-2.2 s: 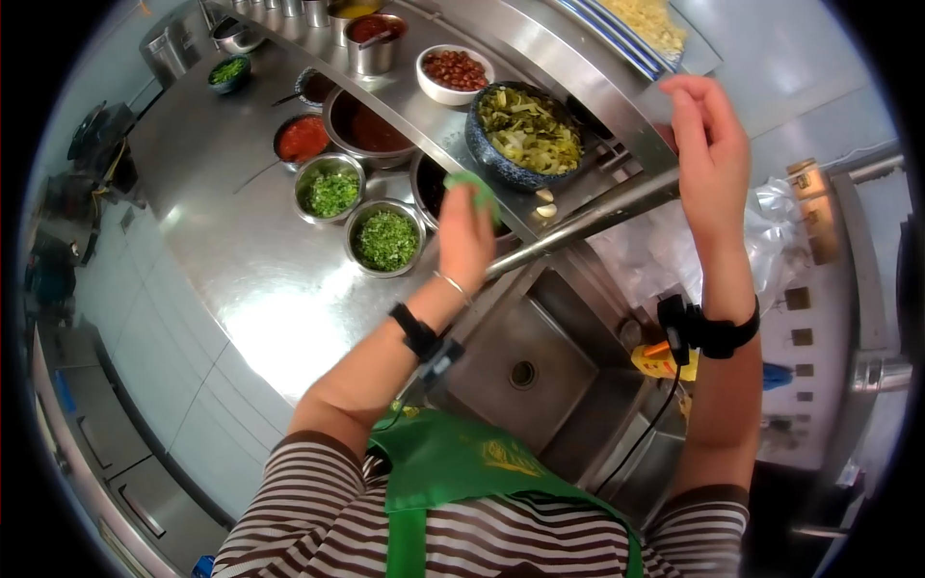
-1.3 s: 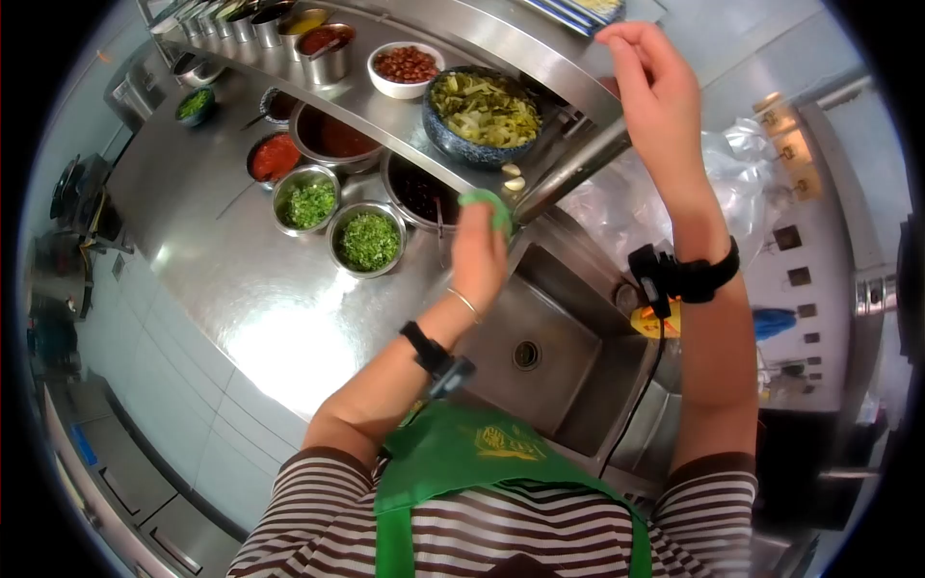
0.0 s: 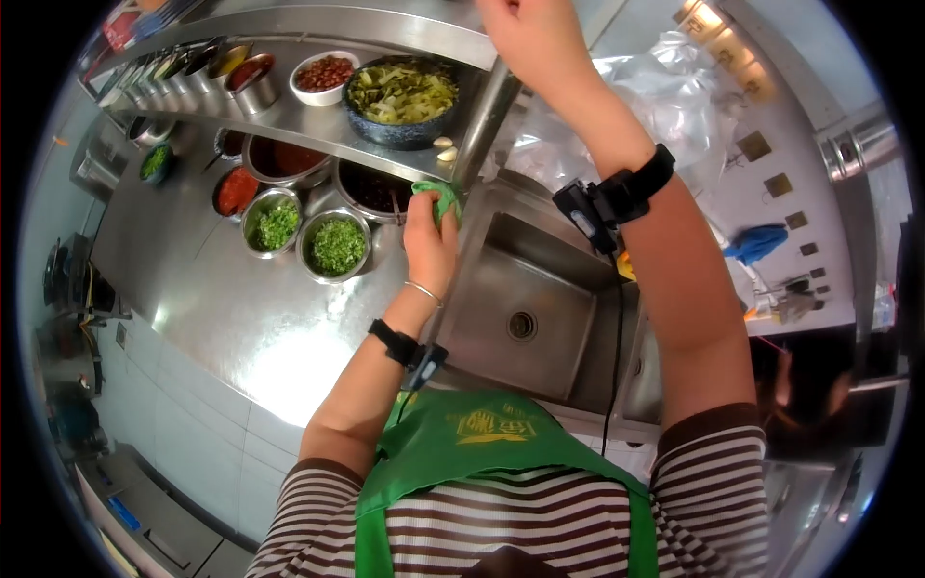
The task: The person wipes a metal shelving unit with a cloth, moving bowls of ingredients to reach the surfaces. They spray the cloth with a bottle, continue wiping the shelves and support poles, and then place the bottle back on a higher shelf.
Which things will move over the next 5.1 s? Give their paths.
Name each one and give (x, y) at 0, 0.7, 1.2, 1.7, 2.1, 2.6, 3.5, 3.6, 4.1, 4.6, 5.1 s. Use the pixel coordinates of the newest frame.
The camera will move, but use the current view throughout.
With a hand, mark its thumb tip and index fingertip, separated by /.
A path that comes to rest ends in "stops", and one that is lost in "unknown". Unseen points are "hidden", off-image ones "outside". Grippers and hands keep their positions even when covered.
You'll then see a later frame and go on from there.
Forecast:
green cloth: (438, 197) (484, 134) (502, 103) (461, 112) (472, 99) (459, 147) (456, 219) (439, 196) (460, 184) (450, 182) (448, 173)
left hand: (452, 208)/(445, 195) (497, 155)/(486, 140) (508, 128)/(506, 108) (475, 143)/(471, 127) (488, 140)/(482, 103) (474, 188)/(476, 156) (466, 224)/(453, 213) (455, 201)/(440, 197) (470, 192)/(459, 183) (464, 189)/(454, 185) (457, 197)/(448, 186)

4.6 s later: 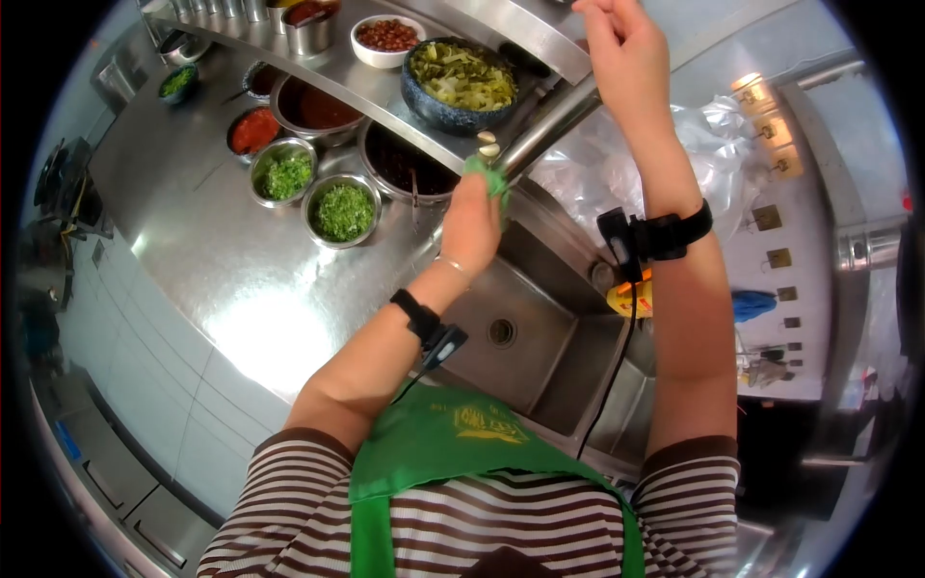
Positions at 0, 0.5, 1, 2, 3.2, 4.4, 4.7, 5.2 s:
green cloth: (488, 178) (489, 168) (456, 204) (467, 193) (458, 222) (491, 216) (476, 218) (504, 202)
left hand: (501, 188)/(491, 181) (491, 194)/(486, 180) (467, 218)/(464, 203) (465, 216)/(470, 206) (466, 247)/(468, 236) (480, 213)/(465, 210) (477, 212)/(462, 213) (499, 196)/(480, 194)

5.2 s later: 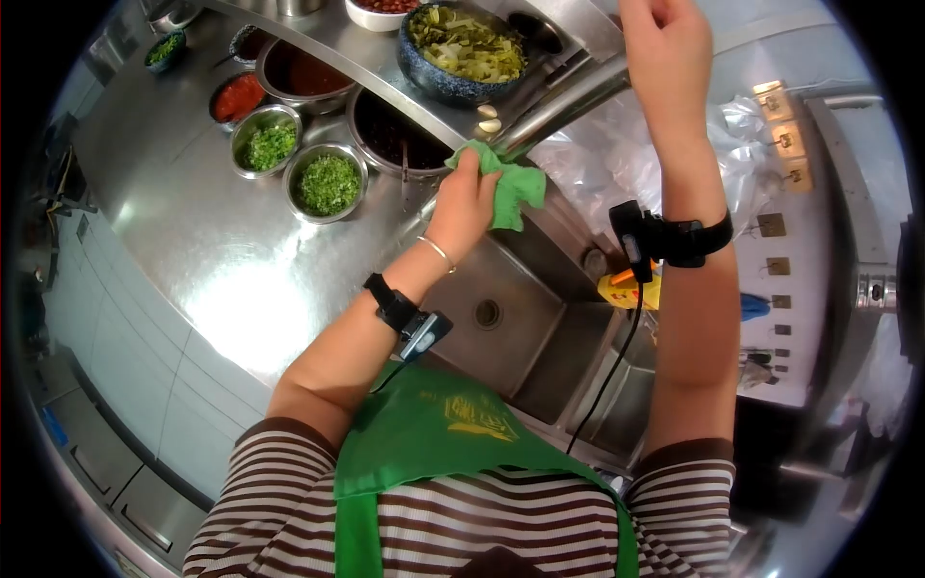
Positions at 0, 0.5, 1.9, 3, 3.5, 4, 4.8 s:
green cloth: (503, 184) (476, 141) (471, 184) (340, 82) (469, 190) (473, 163) (511, 248)
left hand: (497, 177)/(477, 174) (489, 171)/(485, 151) (484, 187)/(476, 195) (355, 73)/(367, 79) (483, 208)/(482, 199) (488, 176)/(490, 163) (490, 227)/(506, 220)
right hand: outside outside outside outside outside outside (539, 261)/(515, 244)

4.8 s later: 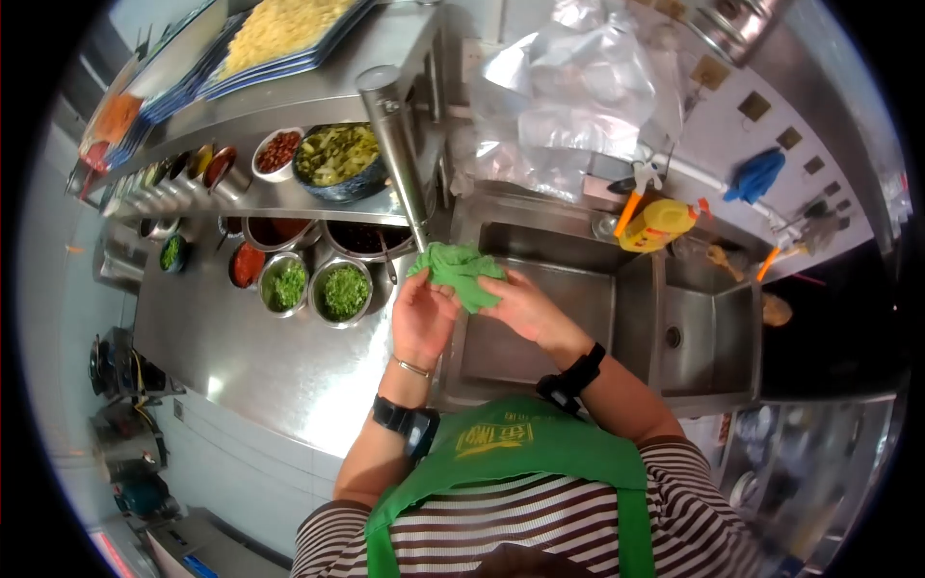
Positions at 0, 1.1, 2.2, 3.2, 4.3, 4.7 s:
green cloth: (458, 272) (467, 152) (447, 132) (429, 166) (426, 171) (435, 189)
left hand: (425, 268)/(438, 254) (430, 296)/(432, 293) (401, 212)/(404, 189) (398, 207)/(404, 189) (389, 208)/(396, 193) (384, 222)/(376, 219)
right hand: (489, 267)/(470, 265) (470, 142)/(464, 129) (459, 134)/(441, 123) (440, 194)/(423, 182) (442, 191)/(427, 188) (444, 212)/(436, 193)

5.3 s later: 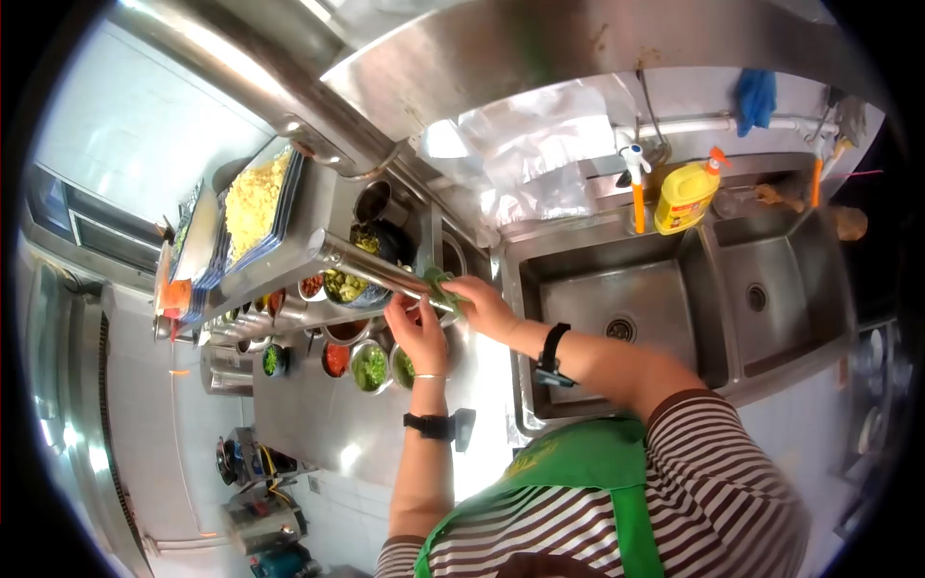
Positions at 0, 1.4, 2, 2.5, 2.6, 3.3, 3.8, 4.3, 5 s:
green cloth: (439, 286) (439, 216) (443, 258) (437, 210) (436, 209) (425, 198) (418, 190) (473, 311) (480, 325)
right hand: (463, 299)/(445, 281) (439, 228)/(437, 207) (442, 263)/(442, 240) (440, 207)/(432, 194) (416, 182)/(404, 168) (405, 192)/(395, 181) (432, 201)/(408, 191) (477, 319)/(468, 294) (475, 320)/(480, 312)

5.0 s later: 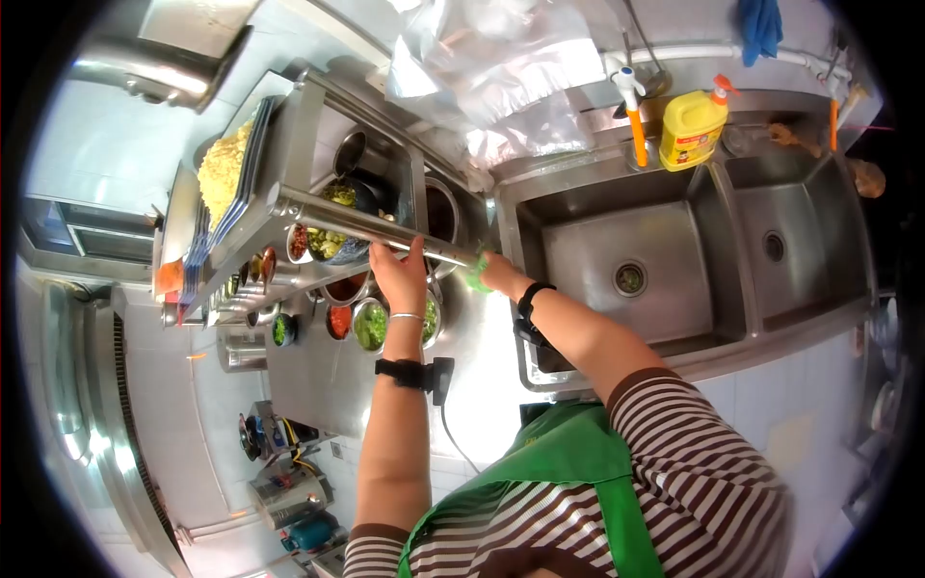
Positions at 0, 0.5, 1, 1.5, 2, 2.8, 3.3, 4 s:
green cloth: (477, 273) (461, 265) (435, 165) (441, 177) (481, 198) (478, 235) (511, 283) (588, 298)
left hand: (419, 237)/(390, 229) (422, 235)/(393, 228) (418, 234)/(387, 225) (415, 240)/(385, 234) (414, 241)/(386, 235) (411, 241)/(382, 232) (491, 289)/(493, 279) (575, 298)/(577, 277)
right hand: (471, 269)/(477, 260) (464, 269)/(460, 237) (440, 177)/(436, 170) (440, 189)/(431, 183) (489, 207)/(481, 199) (483, 238)/(476, 235) (517, 268)/(505, 259) unknown

